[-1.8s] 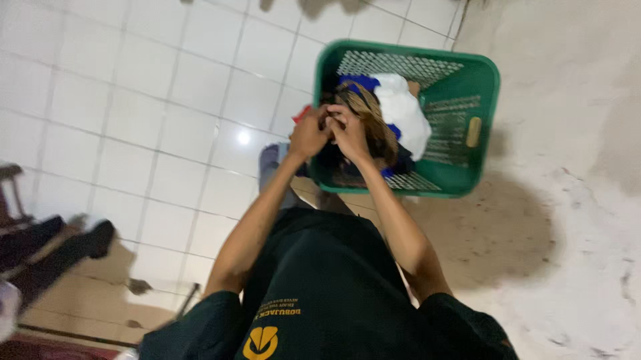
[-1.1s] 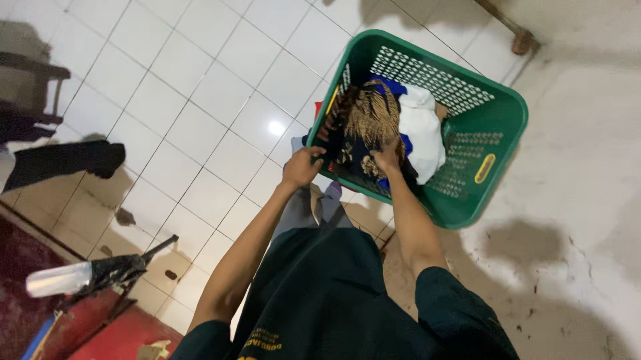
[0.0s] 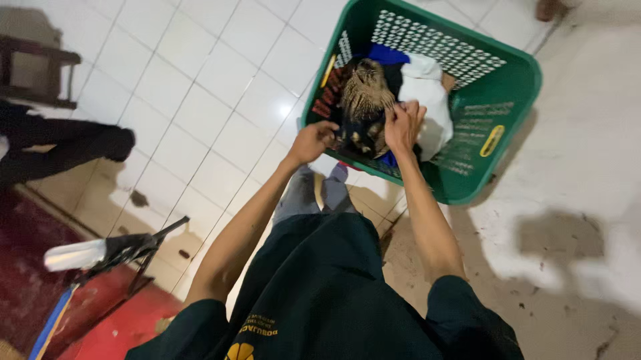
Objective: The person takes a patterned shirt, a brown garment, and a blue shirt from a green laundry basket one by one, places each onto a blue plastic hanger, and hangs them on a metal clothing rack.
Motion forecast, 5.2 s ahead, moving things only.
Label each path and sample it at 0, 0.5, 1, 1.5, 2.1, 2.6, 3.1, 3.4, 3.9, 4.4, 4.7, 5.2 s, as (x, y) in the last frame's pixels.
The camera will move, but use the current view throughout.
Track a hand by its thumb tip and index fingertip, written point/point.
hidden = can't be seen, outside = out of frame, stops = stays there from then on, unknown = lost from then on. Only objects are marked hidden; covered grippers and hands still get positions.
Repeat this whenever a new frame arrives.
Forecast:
brown and black patterned dress: (365, 108) (340, 128) (151, 155) (139, 162) (223, 137) (195, 148) (182, 171) (178, 170) (197, 189) (198, 178) (191, 172) (162, 181)
left hand: (331, 137)/(335, 127) (335, 75)/(348, 62) outside/(63, 1) outside (212, 103)/(229, 96) (215, 103)/(220, 77) (212, 98)/(203, 85) (223, 99)/(217, 79) (226, 84)/(236, 78) (199, 63)/(202, 57) (180, 83)/(168, 67) (181, 106)/(160, 95)
right hand: (391, 109)/(396, 108) (438, 88)/(419, 46) (347, 116)/(349, 72) (220, 154)/(235, 100) (295, 41)/(272, 29) (245, 118)/(255, 109) (237, 151)/(253, 128) (219, 171)/(237, 173) (266, 170)/(271, 148) (278, 136)/(286, 132) (276, 134)/(283, 120) (283, 106)/(281, 96)

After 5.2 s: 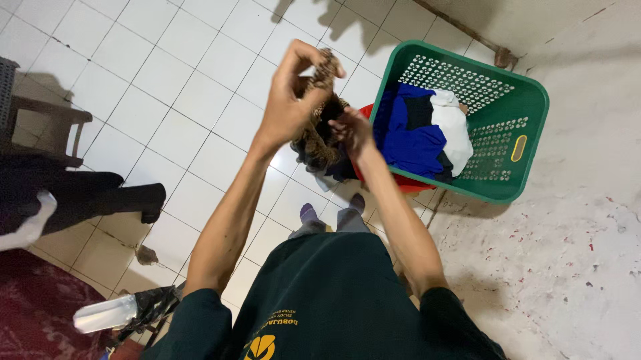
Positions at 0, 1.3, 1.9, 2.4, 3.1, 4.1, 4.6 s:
brown and black patterned dress: (320, 132) (329, 133) (334, 125) (336, 136) (412, 131) (518, 65) (548, 25)
left hand: (322, 82)/(318, 68) (288, 77)/(298, 72) (333, 91)/(338, 81) (347, 85)/(352, 87) (456, 59)/(447, 64) outside outside
right hand: (348, 112)/(343, 107) (379, 82)/(384, 77) (354, 91)/(359, 75) (355, 96)/(355, 79) (444, 94)/(450, 73) outside outside

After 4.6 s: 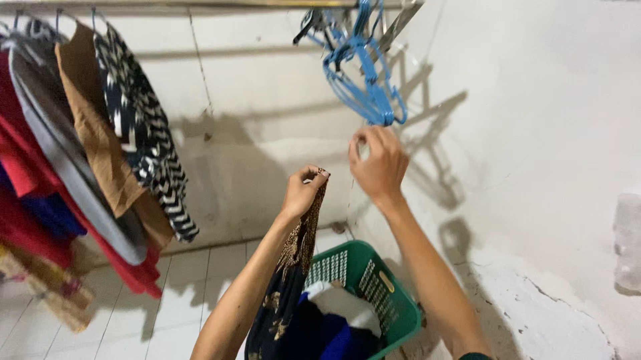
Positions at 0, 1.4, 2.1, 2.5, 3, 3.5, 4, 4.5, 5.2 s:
brown and black patterned dress: (285, 280) (285, 272) (194, 336) outside outside outside outside outside outside
blue plastic hanger: hidden (266, 170) (160, 285) (99, 324) (88, 331) (111, 336) (122, 344) (120, 358) (111, 359)
left hand: (325, 174)/(324, 177) (301, 174)/(303, 170) (169, 302)/(171, 295) (110, 348)/(112, 338) outside outside outside outside outside
right hand: (353, 141)/(357, 138) (317, 200)/(308, 189) (180, 313)/(188, 309) (120, 347)/(132, 346) (122, 338)/(136, 343) (164, 332)/(172, 344) (190, 326)/(198, 335) (177, 338)/(187, 343) (171, 337)/(182, 344)

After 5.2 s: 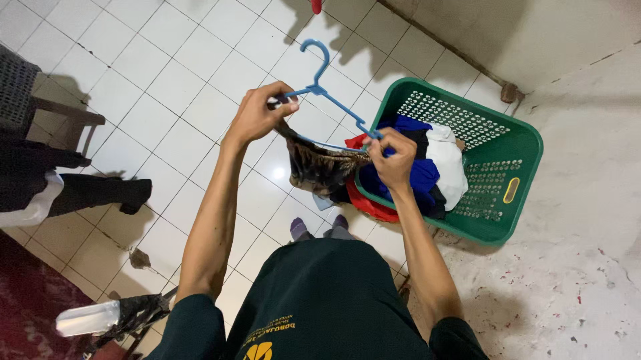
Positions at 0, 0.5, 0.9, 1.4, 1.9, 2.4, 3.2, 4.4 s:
brown and black patterned dress: (320, 166) (320, 166) (321, 163) (314, 164) (313, 161) (314, 140) (321, 122) (312, 157)
blue plastic hanger: (319, 112) (312, 113) (309, 117) (304, 117) (317, 95) (329, 79) (344, 67) (328, 98)
left hand: (295, 109)/(290, 105) (301, 95)/(304, 102) (301, 101)/(302, 108) (303, 104)/(310, 104) (313, 93)/(310, 78) (329, 135)/(324, 112) (341, 120)/(341, 111) (326, 133)/(327, 131)
right hand: (372, 139)/(376, 152) (373, 130)/(376, 137) (401, 120)/(390, 125) (368, 122)/(375, 115) (350, 96)/(350, 100) (347, 80)/(337, 83) (356, 71)/(346, 74) (322, 104)/(326, 105)

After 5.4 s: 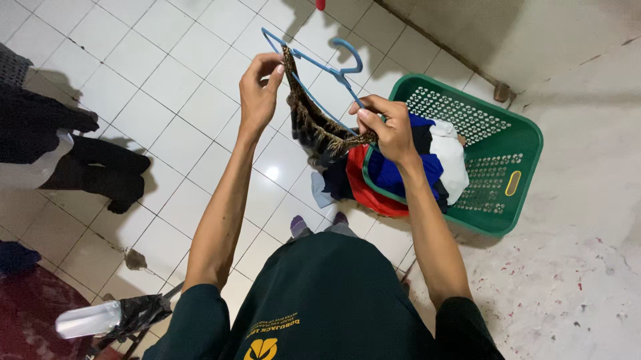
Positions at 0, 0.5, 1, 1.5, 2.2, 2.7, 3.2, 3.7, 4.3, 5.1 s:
brown and black patterned dress: (319, 132) (311, 144) (318, 148) (323, 124) (340, 124) (422, 64) outside outside outside outside
blue plastic hanger: (325, 85) (327, 96) (351, 86) (365, 72) (390, 51) outside outside outside outside outside
left hand: (282, 68)/(282, 59) (290, 71)/(284, 68) (277, 65)/(278, 60) (312, 98)/(316, 95) (347, 78)/(353, 72) outside outside outside outside outside
right hand: (361, 111)/(351, 113) (362, 121)/(356, 121) (369, 100)/(362, 101) (375, 73)/(364, 67) (388, 72)/(387, 58) outside outside outside outside outside

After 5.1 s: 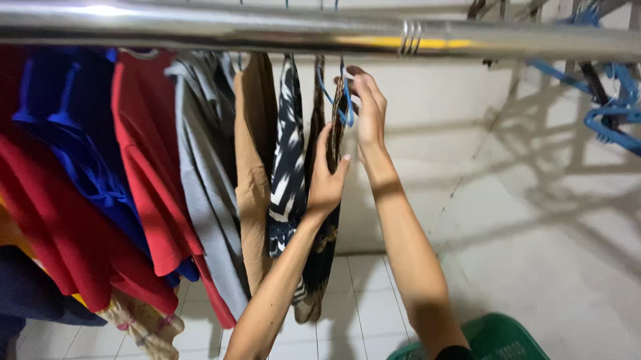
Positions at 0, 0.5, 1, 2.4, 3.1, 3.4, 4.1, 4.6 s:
brown and black patterned dress: (322, 225) (439, 350) stops
left hand: (348, 156)/(329, 123) (376, 274)/(374, 242) outside outside outside outside outside outside
right hand: (360, 80)/(348, 71) (368, 236)/(368, 222) outside outside outside outside outside outside

